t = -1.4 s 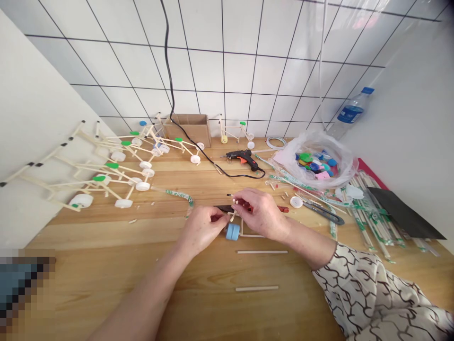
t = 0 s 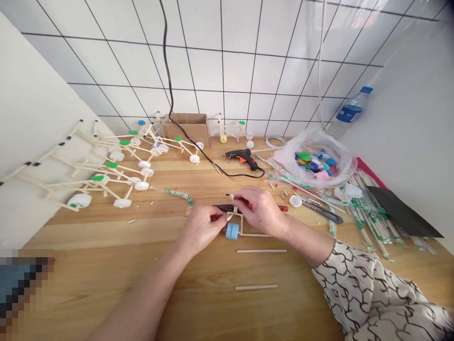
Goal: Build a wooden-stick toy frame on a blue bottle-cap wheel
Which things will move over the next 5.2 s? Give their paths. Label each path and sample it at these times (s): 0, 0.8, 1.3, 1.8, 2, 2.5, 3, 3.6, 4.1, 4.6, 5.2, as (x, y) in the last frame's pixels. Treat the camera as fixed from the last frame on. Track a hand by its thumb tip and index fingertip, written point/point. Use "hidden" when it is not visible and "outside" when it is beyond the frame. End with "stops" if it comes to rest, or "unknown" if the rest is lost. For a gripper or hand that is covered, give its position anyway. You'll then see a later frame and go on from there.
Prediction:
left hand: (232, 215)/(228, 226) (218, 204)/(220, 198) (219, 211)/(236, 197) (221, 211)/(238, 197) (221, 212)/(238, 197) (221, 212)/(236, 197) (221, 213)/(237, 195) (222, 213)/(237, 196) (222, 213)/(237, 196) (222, 213)/(237, 196) (219, 212)/(233, 195)

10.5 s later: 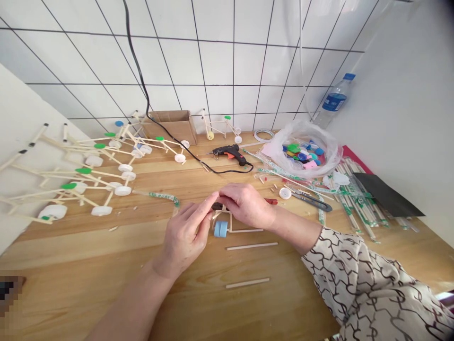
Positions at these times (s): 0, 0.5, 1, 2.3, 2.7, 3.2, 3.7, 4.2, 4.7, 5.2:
wooden-stick toy frame with blue wheel: (223, 214) (224, 214) (223, 214) (223, 213) (223, 213) (219, 211) (209, 208) (192, 206) (190, 205) (196, 207)
red-handled pliers: (237, 205) (237, 205) (237, 205) (237, 205) (237, 205) (237, 205) (237, 205) (238, 208) (242, 204) (252, 197)
left hand: (208, 214)/(220, 193) (208, 214)/(221, 193) (207, 214)/(219, 192) (217, 217)/(216, 229) (219, 216)/(214, 232) (216, 215)/(214, 225) (208, 210)/(203, 223) (190, 207)/(183, 220) (189, 207)/(178, 222) (191, 209)/(189, 217)
right hand: (218, 199)/(218, 205) (218, 198)/(218, 205) (221, 202)/(223, 207) (244, 219)/(247, 228) (241, 224)/(240, 231) (238, 222)/(233, 229) (230, 221)/(224, 224) (241, 213)/(241, 204) (246, 207)/(248, 202) (257, 199)/(260, 195)

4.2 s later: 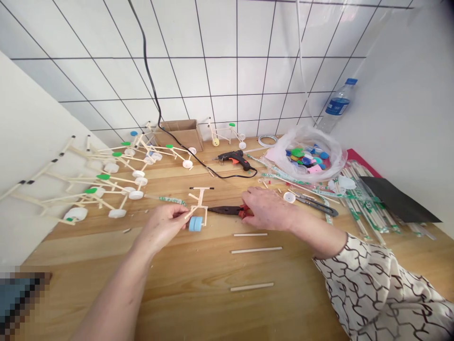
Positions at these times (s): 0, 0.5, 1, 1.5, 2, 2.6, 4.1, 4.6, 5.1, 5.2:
wooden-stick toy frame with blue wheel: (199, 209) (197, 209) (202, 210) (206, 212) stops
red-handled pliers: (242, 211) (246, 208) (256, 201) (259, 199) stops
short wooden stick: (250, 235) (250, 235) (250, 235) (250, 235) (250, 235) (250, 235) (249, 236) (249, 250) (252, 280) (252, 278)
left hand: (196, 211)/(190, 223) (196, 211)/(186, 225) (198, 212)/(196, 220) (202, 213)/(200, 220) (203, 213)/(201, 222) (191, 204)/(190, 209) (232, 239)/(239, 240) (233, 248)/(236, 255) (236, 286)/(239, 290) (236, 282)/(238, 289)
right hand: (245, 216)/(246, 208) (250, 211)/(252, 206) (261, 203)/(264, 199) (264, 202)/(266, 198) (265, 201)/(267, 197) (260, 218)/(259, 224) (264, 234)/(263, 238) (267, 246)/(265, 252) (271, 271)/(272, 282) (273, 271)/(272, 282)

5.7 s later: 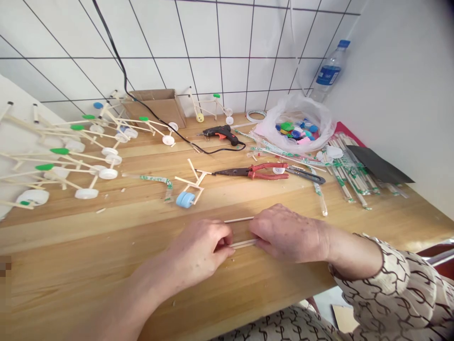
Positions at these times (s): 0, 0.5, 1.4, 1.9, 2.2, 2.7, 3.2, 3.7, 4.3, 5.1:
long wooden stick: (243, 219) (243, 219) (243, 219) (243, 219) (243, 219) (243, 219) (243, 219) (243, 219) (244, 221) (243, 200)
left hand: (226, 247)/(226, 253) (217, 245)/(220, 255) (225, 246)/(224, 253) (223, 244)/(221, 255) (224, 244)/(223, 256) (224, 244)/(224, 254) (220, 235)/(218, 244) (228, 241)/(228, 252) (221, 239)/(218, 250) (223, 230)/(222, 239)
right hand: (260, 241)/(262, 243) (260, 240)/(262, 244) (262, 238)/(261, 241) (268, 235)/(268, 240) (266, 234)/(267, 241) (261, 240)/(265, 241) (261, 238)/(264, 243) (265, 222)/(267, 229) (262, 219)/(263, 222) (256, 203)/(257, 208)

